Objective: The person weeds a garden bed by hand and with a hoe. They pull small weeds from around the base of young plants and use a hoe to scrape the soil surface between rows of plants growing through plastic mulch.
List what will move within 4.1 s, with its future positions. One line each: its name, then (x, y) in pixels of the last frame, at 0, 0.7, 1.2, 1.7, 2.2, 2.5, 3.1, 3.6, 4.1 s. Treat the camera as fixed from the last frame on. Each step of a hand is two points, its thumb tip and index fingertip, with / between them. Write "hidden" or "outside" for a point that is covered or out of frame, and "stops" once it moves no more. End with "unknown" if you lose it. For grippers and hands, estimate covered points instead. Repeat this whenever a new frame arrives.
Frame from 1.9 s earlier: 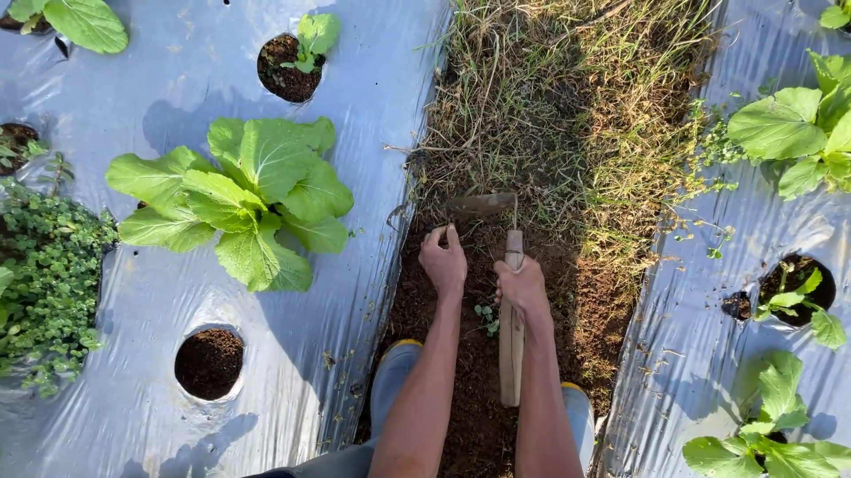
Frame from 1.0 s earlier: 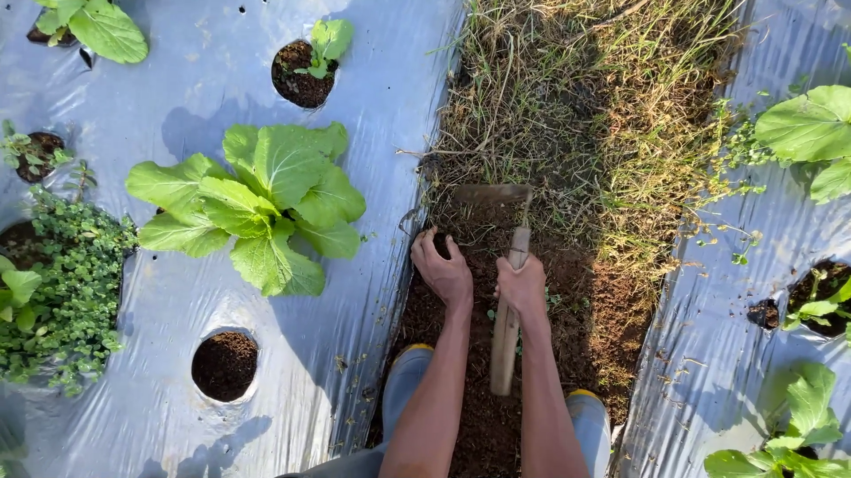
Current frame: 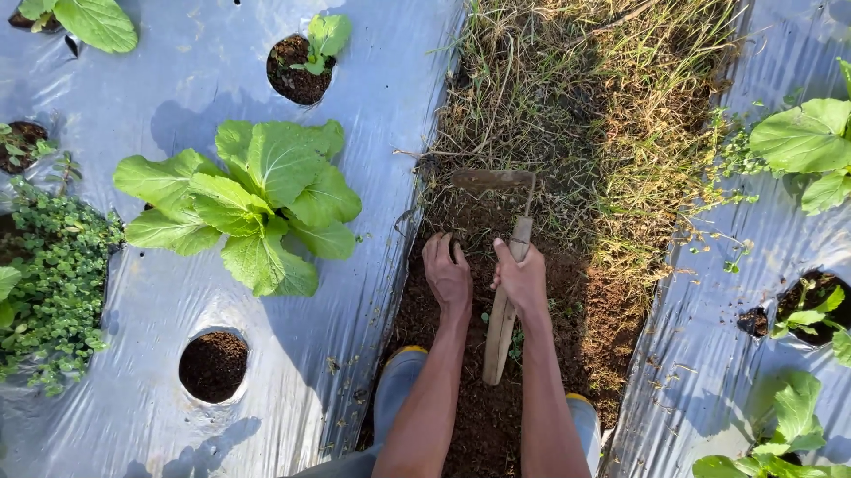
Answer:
left hand: (453, 245)/(449, 235) (452, 250)/(448, 243) (431, 232)/(424, 203) (470, 247)/(463, 226) (479, 256)/(466, 229) (479, 259)/(467, 233) (441, 249)/(428, 224) (464, 254)/(460, 243) (489, 269)/(488, 260)
right hand: (498, 249)/(500, 261) (491, 252)/(494, 256) (496, 261)/(500, 263) (497, 251)/(498, 260) (499, 252)/(502, 255) (495, 260)/(498, 260) (497, 272)/(498, 277) (504, 259)/(504, 269) (507, 241)/(511, 253)

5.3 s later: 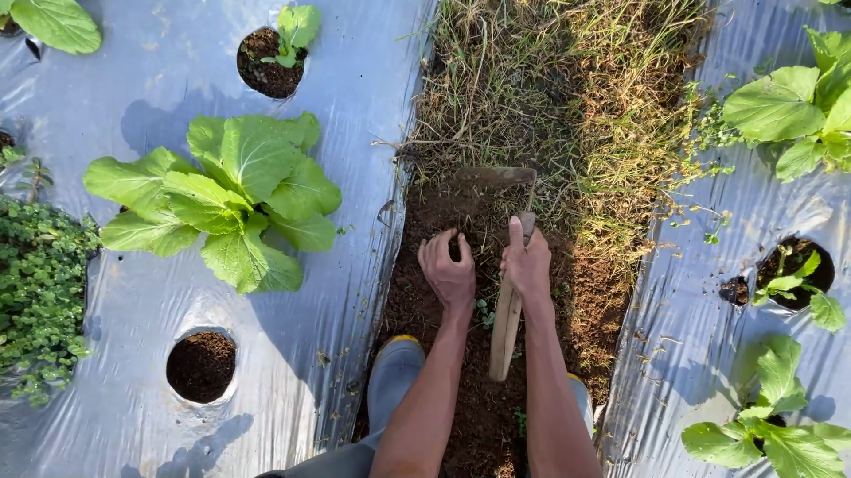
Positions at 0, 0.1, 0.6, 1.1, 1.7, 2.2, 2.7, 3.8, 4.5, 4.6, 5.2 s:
small hand hoe with wooden handle: (519, 254) (513, 262) (520, 261) (542, 265) (549, 264) (560, 255) (551, 270) (547, 287) (543, 289) (547, 290) (552, 281)
left hand: (460, 237)/(454, 231) (447, 235)/(441, 225) (434, 232)/(433, 211) (478, 238)/(476, 228) (478, 236)/(474, 221) (482, 235)/(471, 219) (483, 237)/(472, 221) (479, 229)/(471, 209) (466, 232)/(463, 218) (487, 237)/(479, 224) (482, 248)/(481, 241)
right hand: (516, 223)/(505, 242) (508, 226)/(504, 247) (516, 231)/(506, 252) (546, 229)/(534, 248) (552, 226)/(540, 242) (557, 227)/(543, 244) (550, 233)/(537, 251) (542, 249)/(534, 267) (534, 256)/(530, 277) (541, 252)/(534, 271) (550, 244)/(541, 263)

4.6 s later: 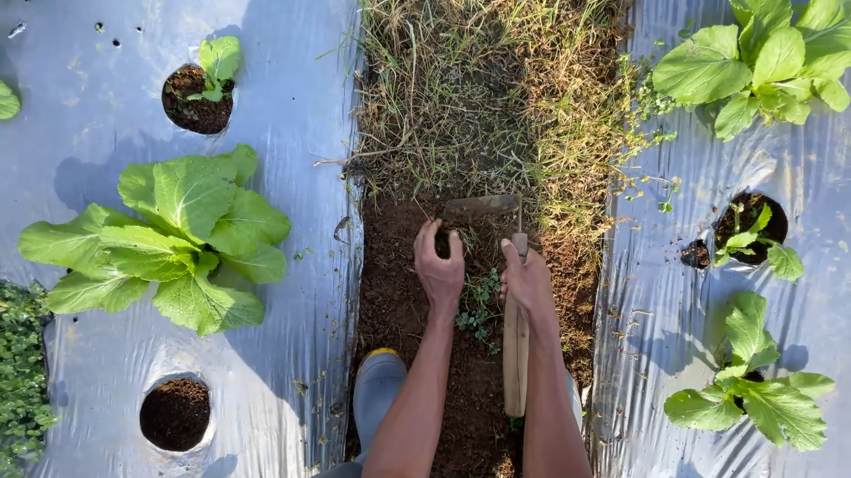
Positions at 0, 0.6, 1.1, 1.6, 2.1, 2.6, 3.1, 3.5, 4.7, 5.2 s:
small hand hoe with wooden handle: (517, 278) (521, 268) (520, 267) (517, 279) (566, 267) (540, 279) (535, 269) (540, 265) (590, 300) (598, 320)
left hand: (451, 234)/(442, 222) (448, 246)/(446, 239) (429, 245)/(425, 231) (435, 243)/(431, 228) (499, 254)/(486, 240) (480, 245)/(478, 234) (465, 243)/(467, 232) (446, 246)/(445, 235) (544, 238)/(549, 228) (544, 261)/(553, 251)
right hand: (505, 241)/(502, 261) (513, 232)/(508, 251) (505, 243)/(506, 263) (507, 252)/(506, 270) (560, 237)/(547, 252) (531, 243)/(525, 262) (530, 235)/(521, 250) (533, 240)/(522, 256) (600, 277)/(590, 291) (610, 293)/(609, 305)

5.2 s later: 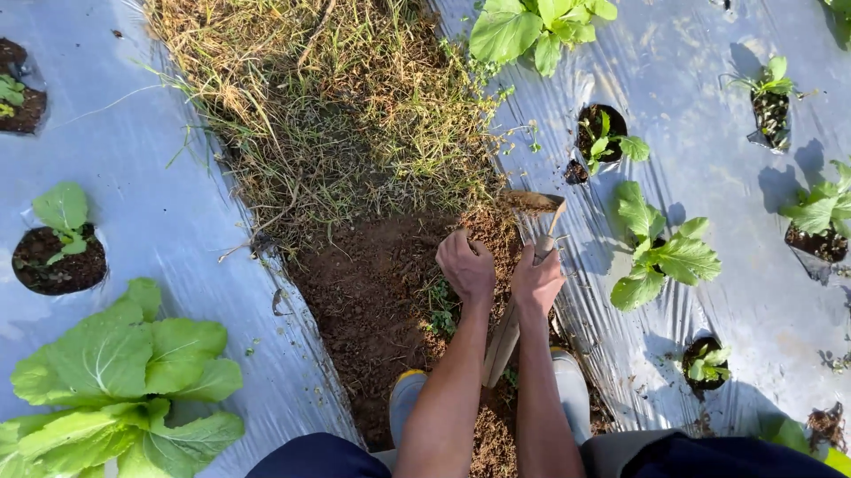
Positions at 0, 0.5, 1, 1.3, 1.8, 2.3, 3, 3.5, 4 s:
small hand hoe with wooden handle: (533, 268) (570, 256) (572, 255) (561, 258) (555, 264) (534, 271) (525, 274) (529, 265) (516, 264)
left hand: (469, 242)/(472, 230) (499, 219)/(503, 203) (499, 230)/(486, 223) (491, 223)/(486, 217) (491, 224)/(489, 220) (482, 220)/(484, 214) (474, 223)/(474, 220) (471, 229)/(471, 226) (476, 223)/(472, 216)
right hand: (531, 243)/(536, 252) (566, 235)/(570, 242) (572, 237)/(571, 246) (558, 239)/(553, 243) (542, 244)/(549, 245) (523, 255)/(525, 264) (520, 260)/(520, 269) (524, 243)/(521, 253) (514, 245)/(510, 254)

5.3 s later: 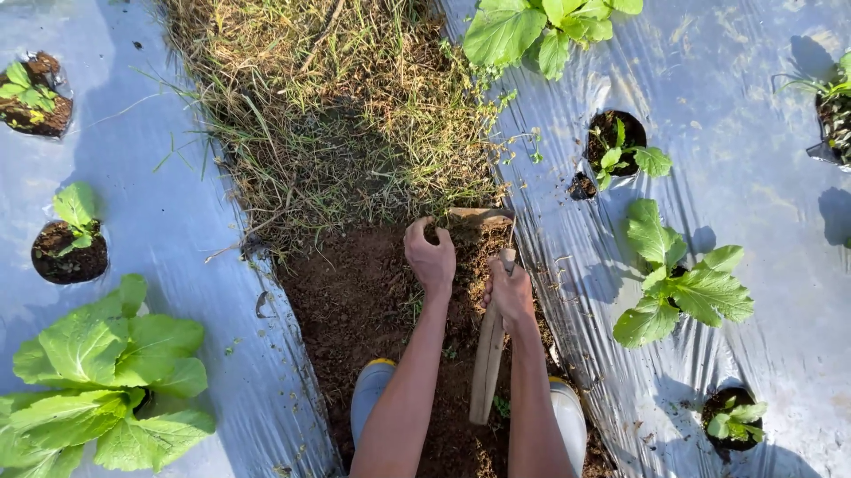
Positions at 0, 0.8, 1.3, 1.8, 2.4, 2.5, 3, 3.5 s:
small hand hoe with wooden handle: (501, 285) (502, 274) (484, 280) (478, 253) (469, 295) (474, 304) (532, 267) (537, 282)
left hand: (435, 229)/(431, 217) (431, 243)/(432, 229) (435, 252)/(432, 242) (403, 281)/(394, 273) (431, 324)/(398, 324) (433, 316)/(399, 317) (480, 243)/(466, 226) (488, 233)/(489, 238)
right hand: (493, 254)/(486, 268) (492, 246)/(484, 262) (466, 256)/(466, 273) (462, 234)/(459, 253) (452, 272)/(455, 278) (456, 286)/(460, 289) (528, 249)/(540, 246) (532, 262)/(559, 264)

